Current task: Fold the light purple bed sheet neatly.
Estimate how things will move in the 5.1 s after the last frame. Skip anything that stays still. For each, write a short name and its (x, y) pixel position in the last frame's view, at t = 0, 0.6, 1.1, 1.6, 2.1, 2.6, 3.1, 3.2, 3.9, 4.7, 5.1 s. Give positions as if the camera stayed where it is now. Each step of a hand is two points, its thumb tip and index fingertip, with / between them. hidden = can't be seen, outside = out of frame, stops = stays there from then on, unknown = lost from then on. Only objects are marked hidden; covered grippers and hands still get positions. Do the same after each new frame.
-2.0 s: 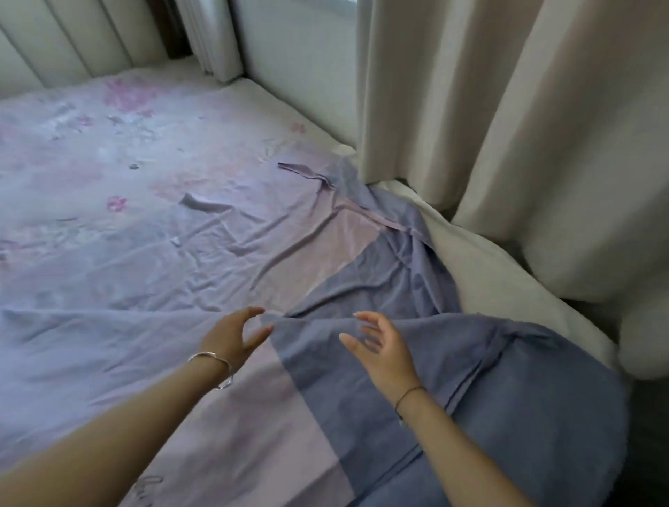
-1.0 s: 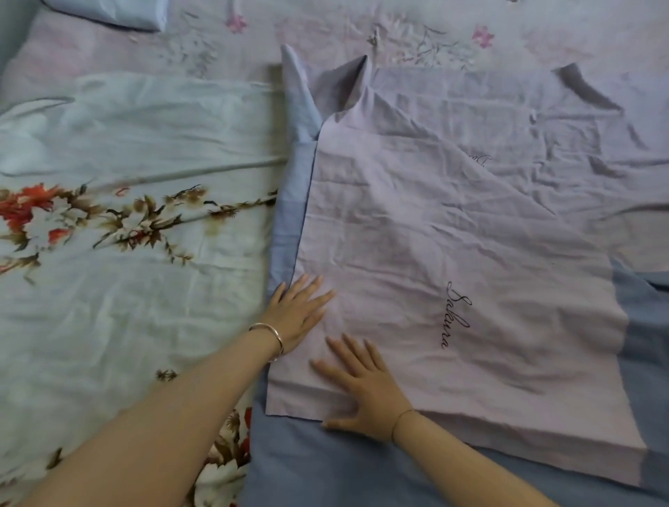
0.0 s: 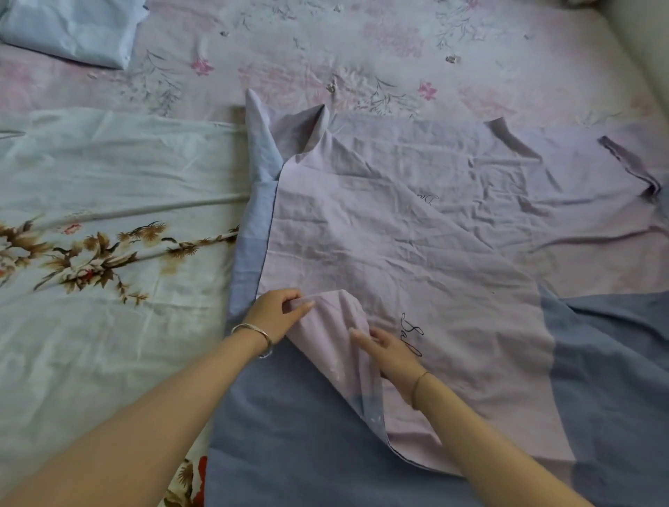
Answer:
light purple and blue bed sheet: (439, 319) (547, 236) (630, 173) (550, 201) (542, 205) (621, 176) outside outside outside hidden hidden
left hand: (317, 303)/(299, 315) (488, 174)/(491, 174) (653, 47)/(644, 43) (576, 183)/(556, 174) (583, 165)/(569, 146) outside/(648, 86) outside outside unknown
right hand: (351, 328)/(346, 335) (652, 146)/(655, 156) outside (615, 167)/(614, 164) (607, 161)/(606, 160) outside outside outside unknown

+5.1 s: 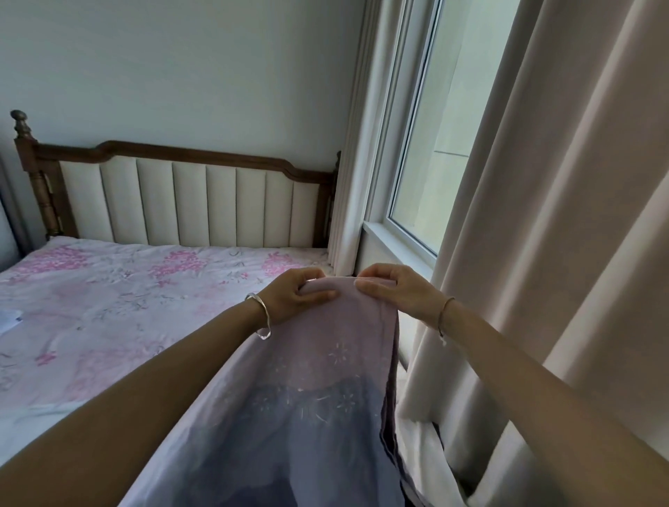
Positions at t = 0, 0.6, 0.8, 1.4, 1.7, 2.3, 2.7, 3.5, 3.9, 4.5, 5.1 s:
light purple and blue bed sheet: (293, 408) (291, 449) (279, 466) (288, 474) (281, 468) outside outside (146, 483) (105, 450) (88, 477) (122, 473)
left hand: (334, 292)/(325, 295) (315, 338)/(309, 343) (315, 339)/(303, 342) (264, 431)/(254, 430) (234, 389)/(229, 391) outside/(207, 492) (200, 466)/(196, 471) (126, 433)/(103, 421) (81, 390)/(75, 394) (56, 426)/(47, 415) (122, 435)/(122, 434)
right hand: (356, 282)/(354, 286) (369, 339)/(375, 333) (339, 353)/(346, 352) (370, 326)/(365, 331) (358, 356)/(370, 364) (308, 475)/(307, 472) outside (166, 421)/(184, 436) (128, 387)/(126, 393) (130, 418)/(135, 409) (176, 411)/(186, 402)

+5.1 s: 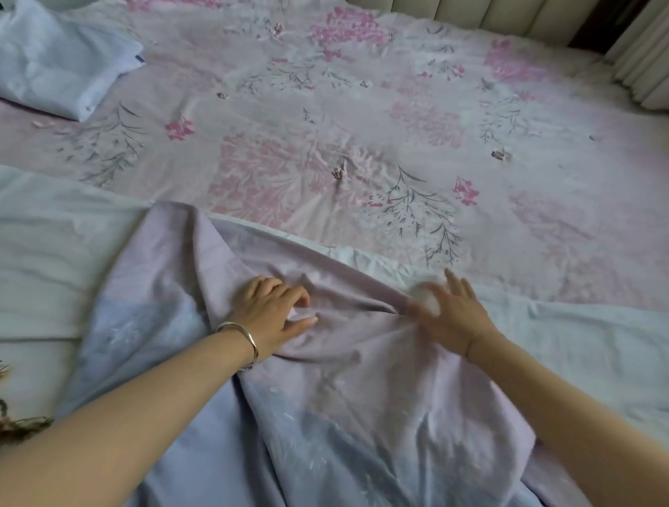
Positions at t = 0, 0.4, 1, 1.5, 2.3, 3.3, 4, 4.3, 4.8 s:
light purple and blue bed sheet: (314, 382) (338, 378) (395, 428) outside (657, 377) (570, 383) (624, 387) (616, 374) (655, 360)
left hand: (317, 320)/(306, 303) (323, 249)/(311, 255) (521, 402)/(479, 332) (649, 491)/(579, 465) (646, 194)/(627, 201) outside outside outside outside
right hand: (405, 297)/(412, 279) (462, 301)/(485, 319) (564, 454)/(573, 466) outside outside outside outside outside outside

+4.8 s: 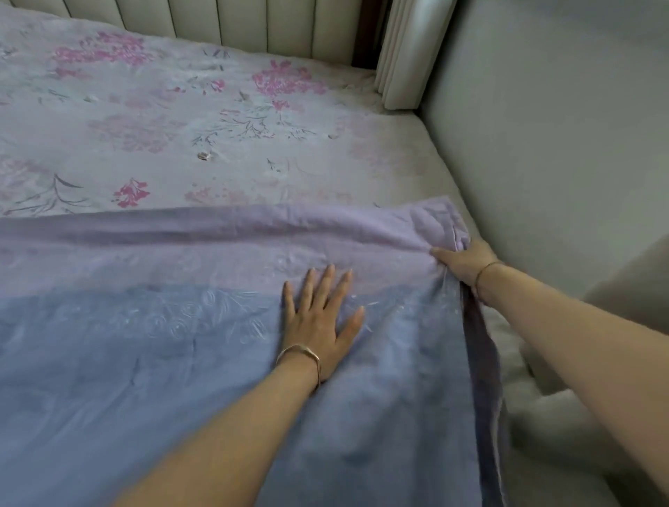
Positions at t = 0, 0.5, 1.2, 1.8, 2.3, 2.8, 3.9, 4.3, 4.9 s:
light purple and blue bed sheet: (251, 345) (266, 339) (265, 338) (272, 366) (285, 412) outside outside outside outside
left hand: (365, 314)/(350, 267) (358, 326)/(344, 295) (362, 292)/(350, 261) (369, 328)/(376, 303) (399, 367)/(395, 335) (429, 486)/(417, 427) outside outside outside
right hand: (430, 249)/(444, 242) (438, 263)/(457, 273) (439, 279)/(439, 278) (432, 423)/(431, 435) outside outside outside unknown

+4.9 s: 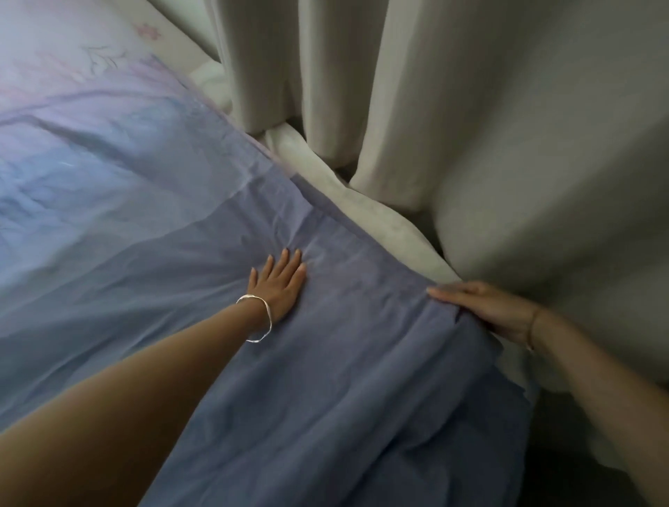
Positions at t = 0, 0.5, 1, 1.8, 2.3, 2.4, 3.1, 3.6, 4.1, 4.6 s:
light purple and blue bed sheet: (225, 293) (258, 306) (290, 337) (333, 375) (324, 389) (317, 413) (262, 473) (314, 465) (357, 404) (392, 449)
left hand: (301, 269)/(298, 248) (305, 270)/(298, 249) (371, 328)/(367, 293) (404, 378)/(407, 344) (410, 382)/(407, 349) (406, 417)/(398, 371) outside/(372, 458) outside/(501, 484) (463, 455)/(465, 450) (474, 422)/(468, 448)
right hand: (430, 291)/(419, 303) (534, 360)/(478, 362) (551, 410)/(511, 388) outside outside outside outside outside outside outside/(600, 498)

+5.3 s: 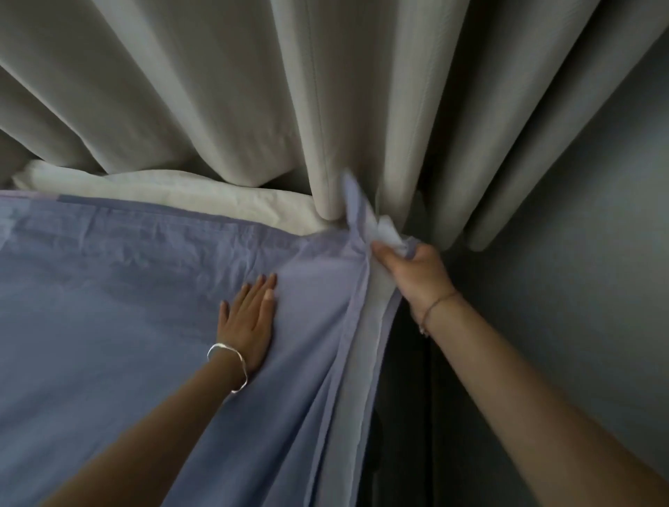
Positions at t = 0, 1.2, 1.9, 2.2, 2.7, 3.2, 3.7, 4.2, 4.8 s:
light purple and blue bed sheet: (178, 335) (43, 457) outside outside outside outside outside hidden hidden
left hand: (268, 287)/(268, 270) (165, 491)/(161, 408) outside/(191, 501) outside/(228, 479) outside outside outside unknown
right hand: (375, 243)/(375, 241) (322, 431)/(327, 399) outside/(306, 469) (329, 456)/(339, 419) outside/(340, 484) outside unknown

